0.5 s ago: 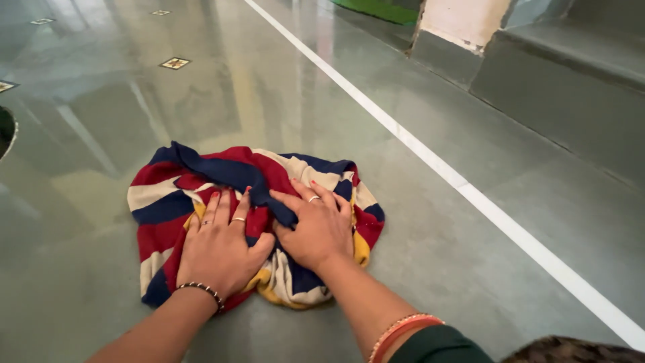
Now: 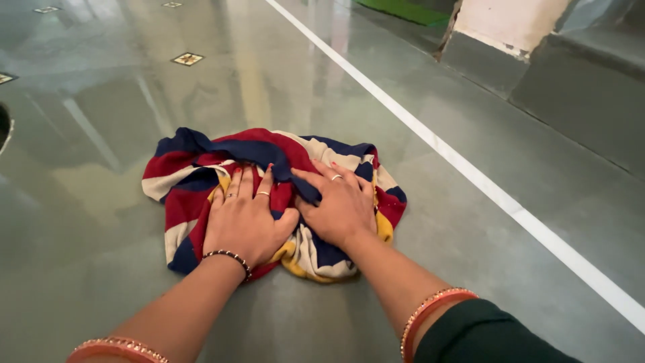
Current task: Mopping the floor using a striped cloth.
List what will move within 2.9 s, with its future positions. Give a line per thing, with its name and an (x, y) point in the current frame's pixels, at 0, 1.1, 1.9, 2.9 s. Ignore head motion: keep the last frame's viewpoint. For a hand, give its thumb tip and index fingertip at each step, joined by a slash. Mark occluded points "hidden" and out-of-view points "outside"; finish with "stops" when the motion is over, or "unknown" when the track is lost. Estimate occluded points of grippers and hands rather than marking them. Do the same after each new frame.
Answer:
multicolored striped cloth: (274, 202) (264, 194) (270, 191) (275, 189)
left hand: (292, 208)/(264, 167) (284, 195)/(266, 158) (284, 201)/(261, 159) (288, 201)/(265, 161)

